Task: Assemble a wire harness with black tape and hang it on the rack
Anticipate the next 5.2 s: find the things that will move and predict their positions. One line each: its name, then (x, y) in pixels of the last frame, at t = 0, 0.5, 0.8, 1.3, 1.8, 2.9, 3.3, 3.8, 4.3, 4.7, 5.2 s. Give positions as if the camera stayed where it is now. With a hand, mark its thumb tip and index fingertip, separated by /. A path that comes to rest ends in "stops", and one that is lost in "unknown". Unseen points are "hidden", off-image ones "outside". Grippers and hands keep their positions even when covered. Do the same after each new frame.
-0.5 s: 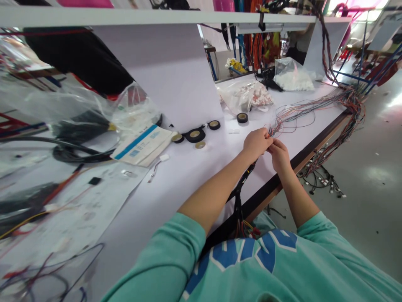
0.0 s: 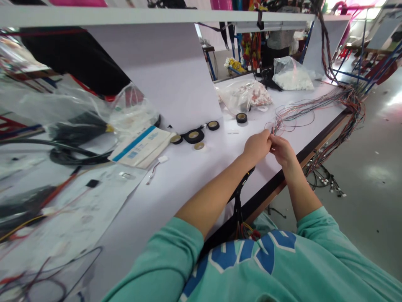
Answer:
multicolored wire harness partly wrapped in black tape: (275, 129) (277, 130) (278, 131) (280, 133) (282, 133) (277, 135) (276, 135) (281, 128) (279, 135) (279, 133) (285, 133)
thin roll of black tape: hidden hidden hidden hidden hidden (274, 146) (267, 132) (273, 130) (279, 144) (271, 130) (278, 129)
left hand: (269, 140)/(270, 143) (271, 146)/(271, 145) (271, 146)/(273, 146) (272, 146)/(276, 140) (272, 146)/(278, 139) (268, 142)/(274, 138) (271, 141)/(269, 144) (274, 142)/(274, 140) (272, 137)/(272, 141) (277, 134)/(275, 143) (283, 137)/(285, 138)
right hand: (269, 135)/(271, 141) (270, 137)/(272, 143) (273, 134)/(275, 141) (274, 138)/(273, 138) (275, 136)/(275, 139) (269, 145)/(269, 138) (268, 137)/(273, 132) (279, 135)/(284, 125) (277, 146)/(281, 143) (273, 137)/(280, 136) (283, 139)/(282, 139)

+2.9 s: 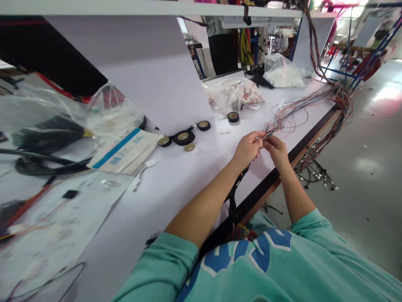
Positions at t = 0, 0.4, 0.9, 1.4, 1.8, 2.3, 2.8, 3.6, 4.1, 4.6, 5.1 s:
multicolored wire harness partly wrapped in black tape: (269, 133) (268, 132) (272, 126) (271, 133) (271, 131) (277, 130) (279, 139) (281, 134) (280, 136) (280, 134) (286, 133)
thin roll of black tape: (266, 144) (259, 130) (265, 128) (271, 142) (263, 128) (270, 127) (276, 125) (288, 140) (278, 145) (274, 131) (280, 128)
left hand: (260, 141)/(267, 136) (263, 139)/(261, 142) (267, 140)/(266, 138) (265, 135)/(264, 139) (269, 132)/(267, 141) (275, 135)/(277, 135) (281, 138)/(280, 136) (274, 144)/(277, 144) unknown
right hand: (261, 143)/(261, 136) (260, 135)/(265, 130) (271, 133)/(275, 123) (270, 144)/(273, 141) (266, 135)/(272, 134) (275, 137)/(274, 137) (274, 122)/(275, 115) (289, 139)/(286, 133) (273, 143)/(274, 139) (273, 134)/(277, 133) (284, 137)/(285, 134)

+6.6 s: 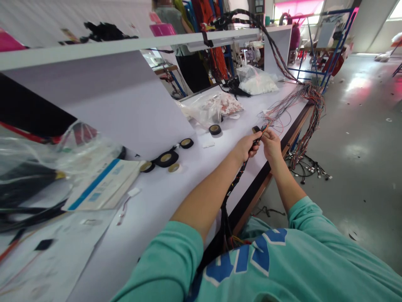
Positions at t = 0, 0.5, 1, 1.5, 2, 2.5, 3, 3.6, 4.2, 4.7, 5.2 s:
multicolored wire harness partly wrapped in black tape: (262, 133) (265, 132) (264, 139) (261, 136) (252, 131) (237, 136) (234, 135) (233, 138) (235, 141) (245, 146) (247, 145)
thin roll of black tape: (256, 130) (257, 128) (267, 132) (264, 144) (254, 147) (246, 149) (239, 152) (244, 148) (238, 159) (226, 155) (232, 149)
left hand: (260, 132)/(259, 141) (262, 135)/(262, 136) (262, 142)/(264, 139) (262, 141)/(261, 140) (250, 135)/(249, 134) (237, 139)/(235, 142) (232, 141)/(232, 139) (216, 137)/(216, 135) (206, 202)/(211, 197) (194, 216)/(203, 208) (218, 185)/(216, 193)
right hand: (258, 135)/(262, 132) (270, 134)/(268, 131) (269, 129)/(271, 126) (257, 143)/(256, 139) (247, 140)/(244, 136) (240, 146)/(238, 151) (238, 153)/(235, 155) (243, 146)/(237, 147) (230, 144)/(232, 156) (230, 144)/(226, 148) (236, 138)/(231, 144)

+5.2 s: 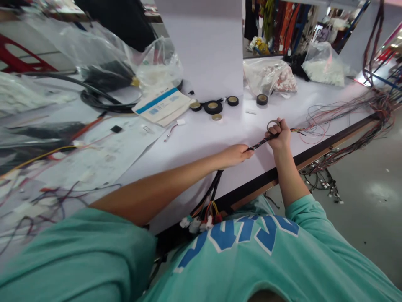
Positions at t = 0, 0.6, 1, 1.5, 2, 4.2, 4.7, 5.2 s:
multicolored wire harness partly wrapped in black tape: (292, 130) (288, 131) (275, 134) (274, 132) (274, 129) (247, 136) (271, 131) (255, 147)
thin roll of black tape: (274, 128) (315, 121) (321, 112) (317, 113) (334, 127) (284, 149) stops
left hand: (252, 152)/(247, 159) (239, 149)/(231, 149) (238, 156)/(230, 156) (237, 154)/(228, 153) (237, 152)/(230, 150) unknown
right hand: (283, 118)/(277, 122) (324, 113)/(320, 118) (327, 107)/(326, 109) (321, 108)/(322, 110) (328, 119)/(331, 118) (346, 104)/(344, 107) (352, 106)/(345, 105) (329, 113)/(325, 116)

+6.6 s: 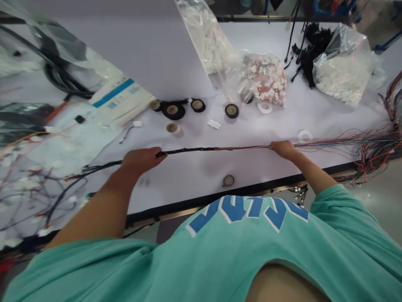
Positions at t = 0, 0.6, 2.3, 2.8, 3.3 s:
multicolored wire harness partly wrapped in black tape: (219, 148) (220, 144) (211, 138) (213, 140) (225, 140)
thin roll of black tape: (229, 180) (229, 180) hidden (260, 164) (328, 149)
left hand: (165, 155)/(156, 161) (171, 148)/(164, 153) (323, 136)/(318, 140) (322, 139)/(319, 144) (331, 136)/(323, 149)
right hand: (269, 148)/(271, 150) (318, 141)/(318, 144) unknown

